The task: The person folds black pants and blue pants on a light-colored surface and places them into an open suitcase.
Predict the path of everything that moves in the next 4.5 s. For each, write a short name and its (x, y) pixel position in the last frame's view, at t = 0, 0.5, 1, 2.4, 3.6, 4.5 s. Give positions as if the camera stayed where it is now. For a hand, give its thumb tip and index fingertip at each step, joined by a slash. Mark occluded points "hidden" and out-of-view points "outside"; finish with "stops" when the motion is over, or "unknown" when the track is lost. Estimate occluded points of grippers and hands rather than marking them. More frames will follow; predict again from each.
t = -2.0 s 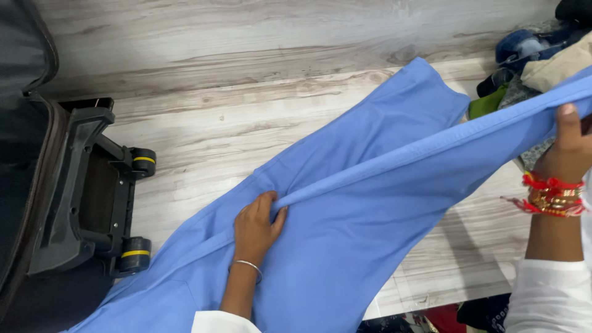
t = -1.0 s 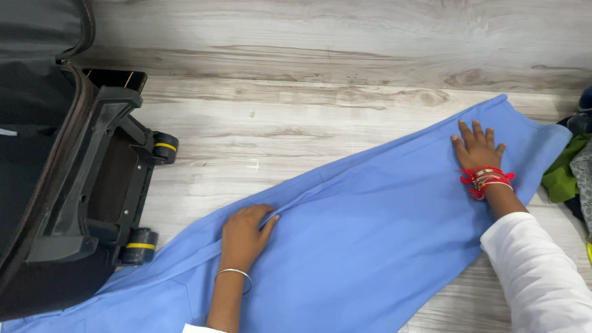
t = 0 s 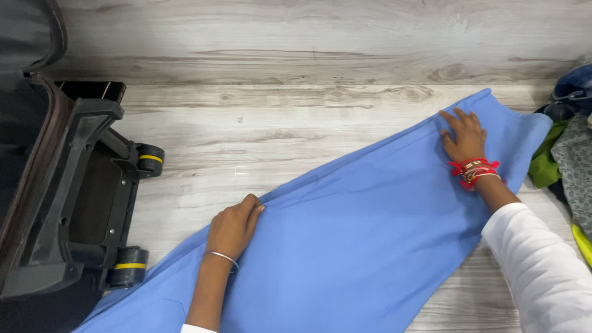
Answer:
blue pants: (328, 250) (324, 251) (316, 240) (353, 199) (346, 200) (316, 222)
left hand: (263, 207)/(256, 208) (263, 198)/(259, 200) (257, 198)/(252, 201) (421, 202)/(420, 178) stops
right hand: (438, 133)/(436, 115) (374, 146)/(372, 142) (378, 156)/(376, 136) (493, 140)/(501, 127) (531, 134)/(540, 120) (440, 189)/(428, 171)

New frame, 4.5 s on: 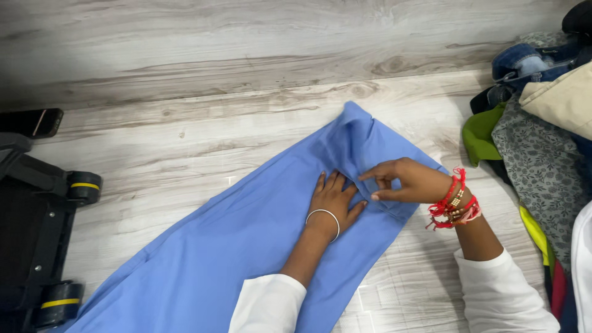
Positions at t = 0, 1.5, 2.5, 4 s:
blue pants: (259, 236) (270, 211) (269, 210) (299, 221)
left hand: (364, 203)/(357, 179) (345, 108)/(336, 112) (340, 102)/(332, 108) (268, 198)/(261, 170)
right hand: (376, 190)/(365, 172) (428, 171)/(429, 159) (441, 162)/(441, 161) (443, 163)/(437, 169)

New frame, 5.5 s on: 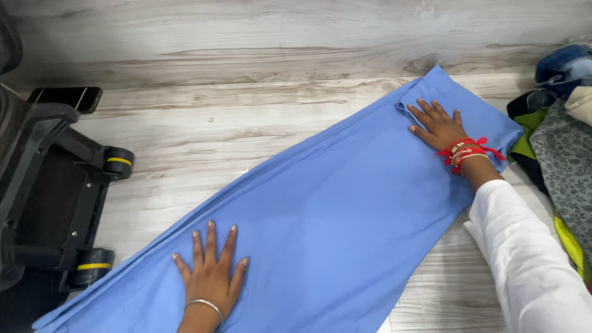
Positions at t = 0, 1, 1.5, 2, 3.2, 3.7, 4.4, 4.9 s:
blue pants: (310, 222) (288, 250) (279, 246) (293, 236) (357, 199) (332, 203) (317, 223) (310, 208)
left hand: (246, 261)/(234, 226) (249, 260)/(238, 226) (252, 259)/(240, 225) (254, 248)/(239, 221) (370, 107)/(362, 111) (371, 99)/(360, 109) (284, 257)/(267, 220) (323, 208)/(308, 173)
right hand: (410, 130)/(410, 107) (395, 180)/(377, 144) (353, 213)/(341, 177) (443, 193)/(442, 180) (478, 181)/(479, 182) (497, 182)/(499, 173) (396, 216)/(392, 185) (419, 179)/(417, 153)

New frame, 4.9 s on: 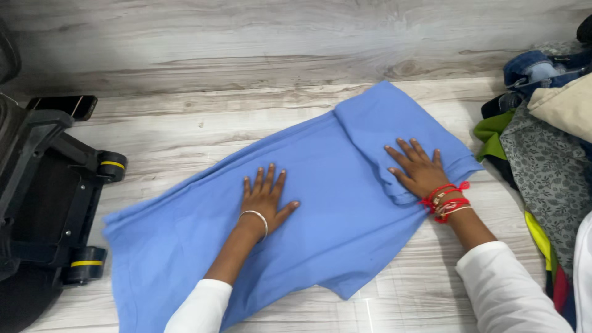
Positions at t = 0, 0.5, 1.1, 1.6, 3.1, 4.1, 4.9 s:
blue pants: (287, 203) (286, 219) (275, 226) (254, 236) (318, 223) (256, 166) (267, 172)
left hand: (298, 203)/(283, 170) (284, 229)/(274, 193) (253, 218)/(246, 189) (251, 217)/(242, 191) (170, 211)/(172, 209) (175, 214)/(156, 197) (262, 221)/(263, 207)
right hand: (390, 173)/(388, 148) (450, 157)/(455, 140) (403, 164)/(396, 127) (284, 295)/(268, 261) (395, 169)/(396, 154) (280, 229)/(261, 208) (331, 311)/(323, 304)

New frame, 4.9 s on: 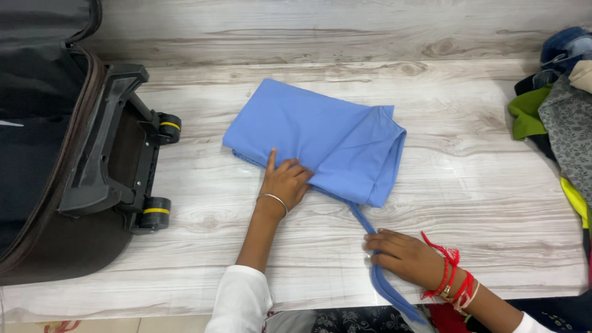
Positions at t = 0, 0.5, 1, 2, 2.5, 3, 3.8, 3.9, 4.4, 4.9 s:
blue pants: (319, 139) (341, 143) (339, 148) (304, 202) (283, 243) outside (5, 166) (4, 168) (11, 167) outside
left hand: (310, 186)/(311, 174) (349, 138)/(337, 137) (342, 164)/(334, 157) (270, 222)/(239, 198) (250, 230)/(252, 217) outside outside (16, 156)/outside (26, 165)/(3, 156) (190, 175)/(189, 155)
right hand: (380, 265)/(373, 258) (343, 197)/(337, 186) (353, 226)/(341, 214) (354, 195)/(361, 165) (348, 223)/(345, 187) (236, 194)/(209, 94) (38, 167)/(71, 151) (23, 184)/(71, 169) (14, 208)/(54, 203) (283, 179)/(273, 161)

